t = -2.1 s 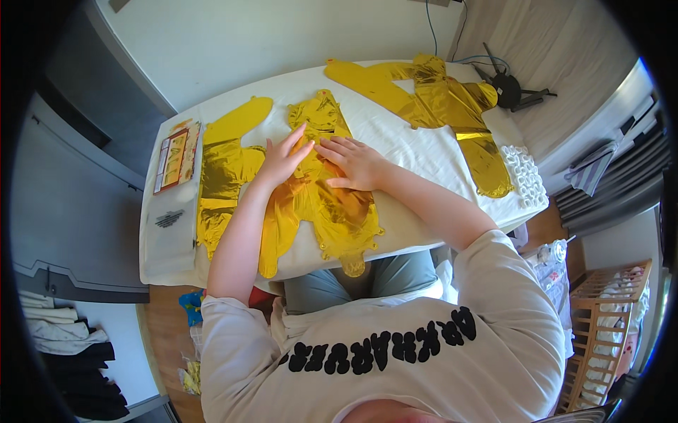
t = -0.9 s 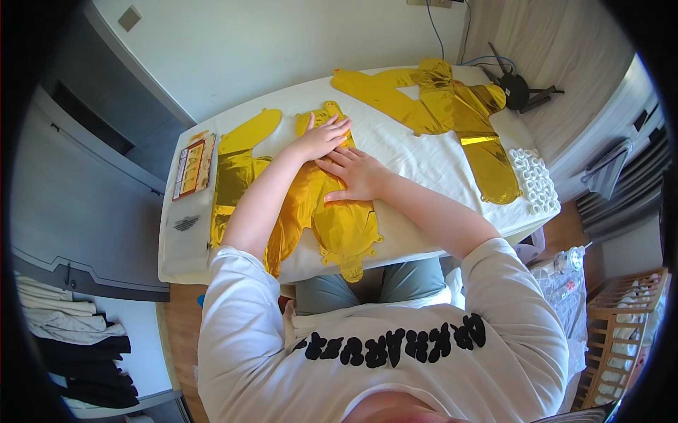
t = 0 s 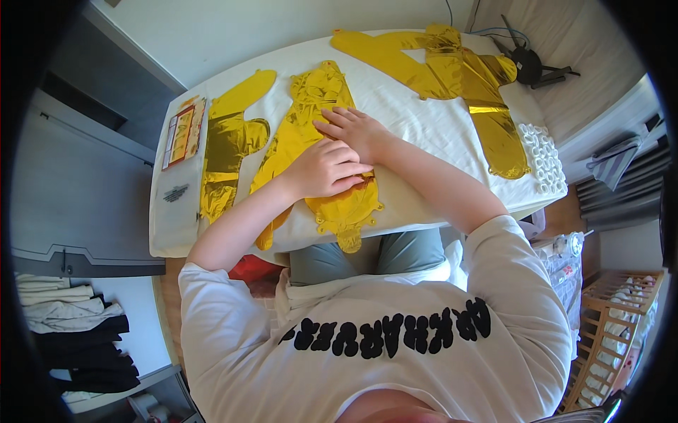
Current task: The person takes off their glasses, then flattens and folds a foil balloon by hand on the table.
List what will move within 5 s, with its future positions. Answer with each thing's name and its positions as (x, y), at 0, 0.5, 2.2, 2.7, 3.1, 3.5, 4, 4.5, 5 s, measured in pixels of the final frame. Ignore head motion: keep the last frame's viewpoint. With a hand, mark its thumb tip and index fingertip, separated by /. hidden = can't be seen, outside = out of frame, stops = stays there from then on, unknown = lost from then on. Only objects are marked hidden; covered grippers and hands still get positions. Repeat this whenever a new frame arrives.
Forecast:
left hand: (357, 180)/(370, 170) (362, 198)/(375, 179) (296, 193)/(292, 181) (338, 196)/(332, 184) (342, 197)/(332, 180) (345, 202)/(333, 186) (357, 233)/(352, 216) (334, 204)/(334, 188) (328, 212)/(335, 195)
right hand: (337, 154)/(316, 122) (338, 152)/(318, 123) (323, 161)/(319, 122) (329, 158)/(320, 120) (325, 158)/(320, 121) (329, 164)/(320, 121) unknown

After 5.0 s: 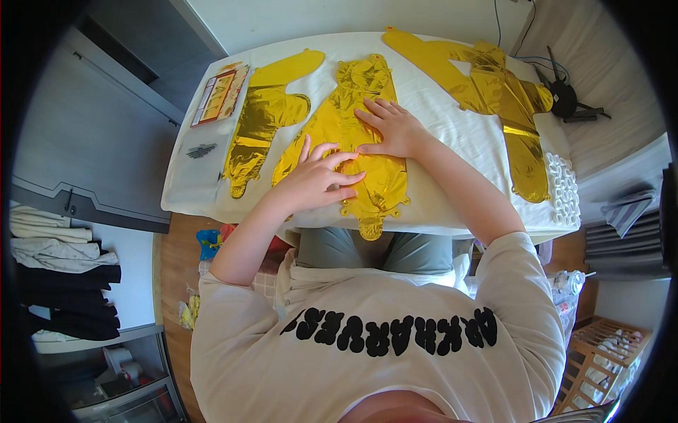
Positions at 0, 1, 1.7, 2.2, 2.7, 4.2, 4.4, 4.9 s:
gold foil letter balloon: (352, 145) (353, 145) (379, 146) (372, 141) (377, 137) (374, 144) stops
left hand: (351, 197)/(361, 182) (289, 179)/(279, 162) (388, 153)/(386, 111) (346, 112)/(343, 99) (353, 132)/(352, 110) (356, 134)/(354, 113) (355, 134)/(353, 112) (346, 115)/(345, 100)

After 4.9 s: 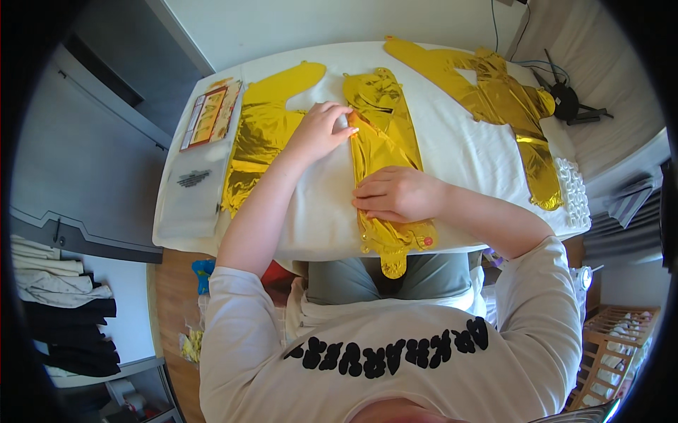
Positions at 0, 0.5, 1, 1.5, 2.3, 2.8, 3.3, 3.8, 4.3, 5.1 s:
left hand: (354, 131)/(351, 114) (352, 133)/(348, 109) (360, 149)/(344, 102) (383, 169)/(392, 138) (390, 191)/(395, 138) (390, 194)/(396, 138) unknown
right hand: (371, 217)/(358, 206) (369, 216)/(355, 203) (372, 214)/(353, 202) (375, 214)/(357, 203) (410, 158)/(401, 123) (438, 180)/(416, 169) (411, 193)/(409, 193) (389, 191)/(396, 167) (401, 194)/(399, 187) (404, 213)/(402, 185)

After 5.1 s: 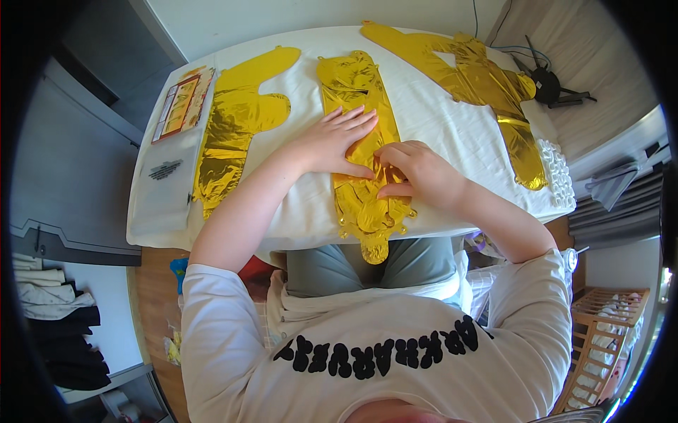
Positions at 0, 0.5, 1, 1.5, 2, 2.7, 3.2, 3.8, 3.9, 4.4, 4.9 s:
gold foil letter balloon: (362, 150) (363, 151) (363, 151) (364, 150) (365, 149) (363, 153) (380, 169) (379, 173) (382, 174) (387, 183) (388, 181)
right hand: (385, 196)/(382, 166) (385, 209)/(380, 153) (383, 210)/(366, 169) (391, 227)/(378, 213) (419, 162)/(403, 145) (416, 177)/(397, 166) (422, 209)/(400, 195) (418, 216)/(395, 208) (420, 217)/(397, 210) (424, 230)/(402, 218) (427, 225)/(401, 210)

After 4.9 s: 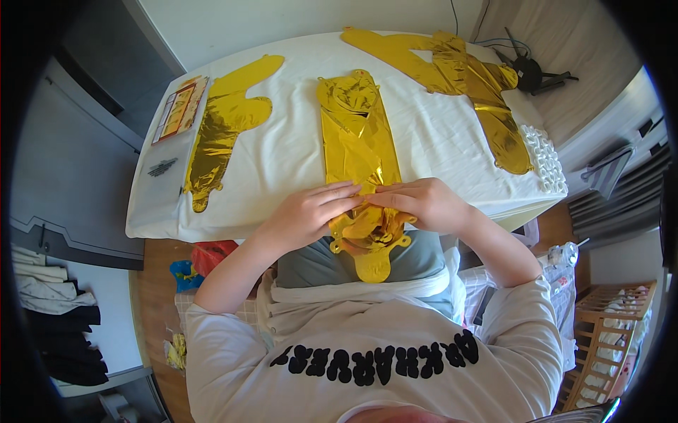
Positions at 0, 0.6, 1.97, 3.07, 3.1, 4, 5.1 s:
gold foil letter balloon: (360, 169) (361, 137) (361, 137) (368, 154) (367, 155) (370, 164) (371, 165)
left hand: (334, 214)/(360, 197) (340, 171)/(335, 144) (369, 229)/(356, 190) (356, 232)/(360, 202) (355, 234)/(360, 203) (336, 210)/(365, 189) (335, 215)/(372, 193)
right hand: (404, 213)/(374, 196) (380, 162)/(374, 156) (397, 175)/(396, 138) (407, 222)/(405, 213) (409, 223)/(406, 215) (416, 225)/(418, 213) (413, 215)/(396, 195)

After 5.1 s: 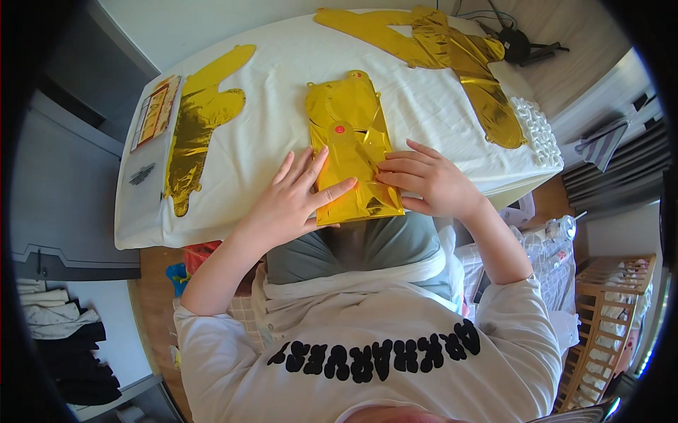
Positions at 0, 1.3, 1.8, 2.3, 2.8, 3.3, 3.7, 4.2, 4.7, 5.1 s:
gold foil letter balloon: (352, 148) (350, 155) (346, 137) (348, 152) (346, 128) (347, 124) (343, 126) stops
left hand: (319, 205)/(355, 179) (318, 203)/(327, 167) (315, 184)/(322, 158) (315, 187)/(326, 166) (316, 161)/(304, 143) (314, 150)/(292, 129) (316, 156)/(298, 138) (337, 188)/(324, 162) (355, 210)/(338, 169) (368, 211)/(344, 167)
right hand: (402, 198)/(382, 178) (401, 187)/(386, 171) (398, 169)/(389, 156) (394, 182)/(371, 166) (375, 141)/(382, 134) (372, 133)/(391, 95) (372, 133)/(384, 96) (370, 133)/(378, 96) (372, 132)/(380, 96) (386, 154)/(389, 107)

